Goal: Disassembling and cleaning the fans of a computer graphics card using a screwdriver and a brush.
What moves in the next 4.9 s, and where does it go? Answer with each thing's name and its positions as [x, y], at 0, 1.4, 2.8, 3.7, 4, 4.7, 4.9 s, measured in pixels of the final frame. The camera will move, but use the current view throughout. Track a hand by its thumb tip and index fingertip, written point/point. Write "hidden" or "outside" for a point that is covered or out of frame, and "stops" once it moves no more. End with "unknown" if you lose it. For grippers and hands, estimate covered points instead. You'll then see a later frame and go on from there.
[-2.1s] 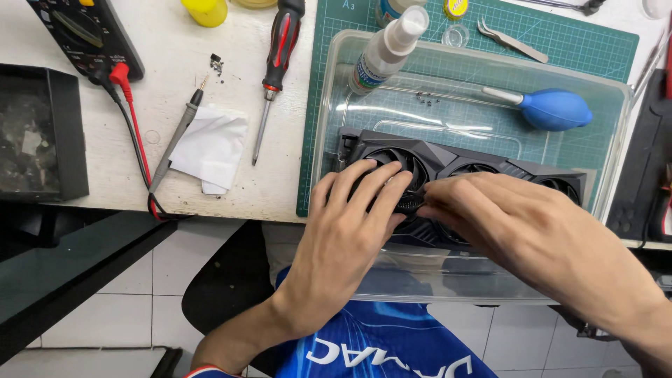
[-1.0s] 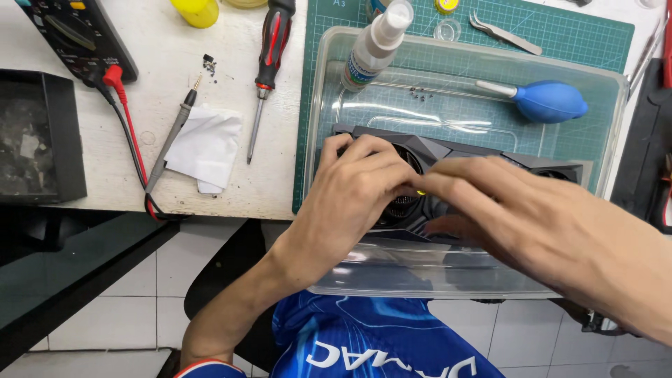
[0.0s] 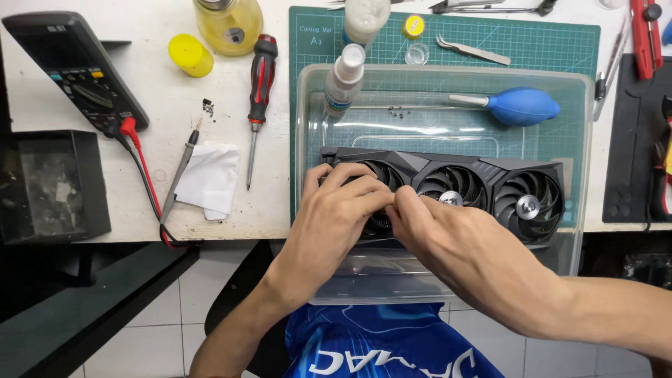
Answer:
yellow-handled screwdriver: hidden [609, 250] [452, 254] [475, 248] [462, 231] [391, 226] [378, 225]
left hand: [384, 206]/[391, 207] [388, 95]/[403, 120] [367, 257]/[347, 249] [389, 250]/[386, 243] [367, 228]/[368, 201] [350, 219]/[362, 195] [349, 219]/[360, 194]
right hand: [419, 218]/[407, 206] [578, 238]/[582, 230] [447, 260]/[456, 242] [481, 255]/[528, 241] [464, 233]/[503, 224] [403, 227]/[387, 216] [392, 230]/[379, 216]

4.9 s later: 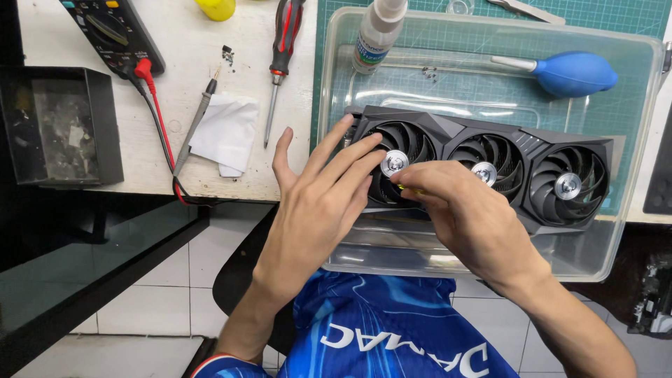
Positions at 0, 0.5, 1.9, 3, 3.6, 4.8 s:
yellow-handled screwdriver: [402, 188] [399, 187] hidden [527, 171] [663, 243] [469, 223]
left hand: [370, 180]/[384, 154] [388, 192]/[400, 166] [375, 182]/[382, 183] [397, 174]/[408, 145] [417, 67]/[442, 74] [413, 215]/[389, 199]
right hand: [416, 195]/[404, 177] [428, 205]/[412, 173] [404, 184]/[413, 188] [530, 207]/[513, 143] [657, 242]/[646, 218] [481, 229]/[469, 207]

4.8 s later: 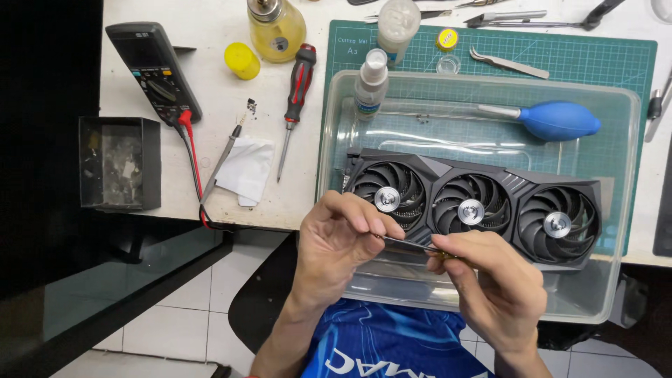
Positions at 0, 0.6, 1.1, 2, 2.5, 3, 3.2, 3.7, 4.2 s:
yellow-handled screwdriver: [439, 253] [448, 265] [459, 266] [458, 206] [391, 186] [374, 183] [371, 184] [394, 182] hidden
left hand: [381, 243]/[362, 229] [372, 267]/[352, 247] [384, 261]/[375, 249] [380, 242]/[376, 203] [377, 238]/[375, 198] [376, 240]/[375, 200] [376, 241]/[375, 199] [370, 198]/[365, 179] [368, 182]/[373, 161]
right hand: [449, 259]/[439, 239] [460, 271]/[461, 253] [474, 270]/[493, 265] [465, 214]/[498, 197] [404, 199]/[399, 184] [389, 200]/[375, 183] [391, 203]/[370, 188] [378, 196]/[432, 193] [463, 202]/[361, 162]

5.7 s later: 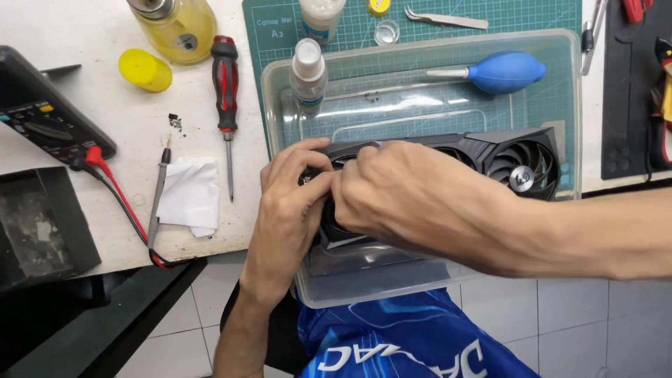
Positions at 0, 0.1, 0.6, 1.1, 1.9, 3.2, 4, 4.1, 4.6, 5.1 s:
yellow-handled screwdriver: hidden hidden hidden [622, 206] [614, 209] [548, 242] hidden hidden hidden hidden
left hand: [335, 180]/[341, 183] [337, 180]/[340, 181] [356, 199]/[356, 188] [359, 124]/[392, 107] [462, 148]/[468, 144] [481, 245]/[496, 230] [469, 244]/[482, 209] [464, 241]/[477, 208] [459, 237]/[468, 209] [463, 231]/[468, 211]
right hand: [384, 176]/[383, 188] [369, 169]/[400, 205] [395, 191]/[404, 200] [604, 197]/[582, 189] [617, 212]/[596, 188] [550, 267]/[566, 232] [512, 231]/[508, 218] [508, 231]/[501, 216] [500, 234]/[489, 220] [504, 233]/[470, 217]

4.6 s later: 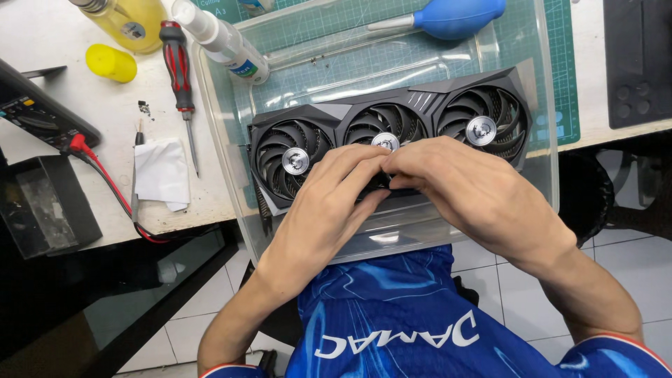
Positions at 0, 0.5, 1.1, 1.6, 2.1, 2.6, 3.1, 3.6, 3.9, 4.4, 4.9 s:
left hand: [384, 192]/[388, 160] [381, 184]/[386, 162] [374, 173]/[381, 152] [383, 176]/[387, 152] [384, 175]/[387, 164] [388, 178]/[389, 166] [391, 180]/[391, 168] [386, 180]/[386, 138] [385, 179]/[384, 142] [386, 179]/[384, 139] [395, 184]/[384, 142]
right hand: [407, 181]/[390, 166] [425, 183]/[371, 165] [420, 180]/[380, 170] [429, 191]/[391, 176] [430, 203]/[395, 188] [428, 202]/[397, 189] [400, 218]/[406, 175] [434, 190]/[387, 160] [428, 192]/[381, 157] [419, 185]/[372, 159] [361, 194]/[424, 168]

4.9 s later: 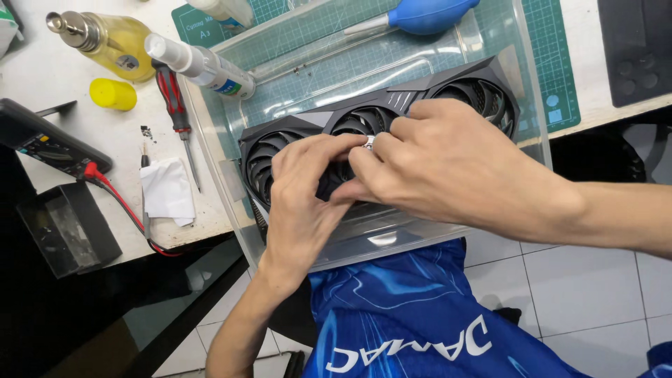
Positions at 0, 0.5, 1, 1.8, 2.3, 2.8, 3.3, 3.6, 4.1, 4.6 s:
yellow-handled screwdriver: hidden hidden hidden hidden hidden [510, 138] [517, 138] [513, 140] [461, 161] [454, 181]
left hand: [373, 185]/[360, 144] [352, 180]/[354, 145] [345, 174]/[355, 139] [353, 192]/[355, 137] [360, 194]/[355, 140] [365, 184]/[369, 148] [254, 100]/[287, 76] [290, 72]/[295, 83] [368, 153]/[358, 126] [352, 179]/[334, 156]
right hand: [342, 197]/[402, 166] [409, 173]/[395, 171] [410, 179]/[394, 178] [414, 192]/[355, 179] [421, 182]/[396, 179] [481, 131]/[473, 123] [501, 129]/[493, 122] [499, 133]/[490, 124] [459, 177]/[473, 144] [452, 190]/[457, 168]

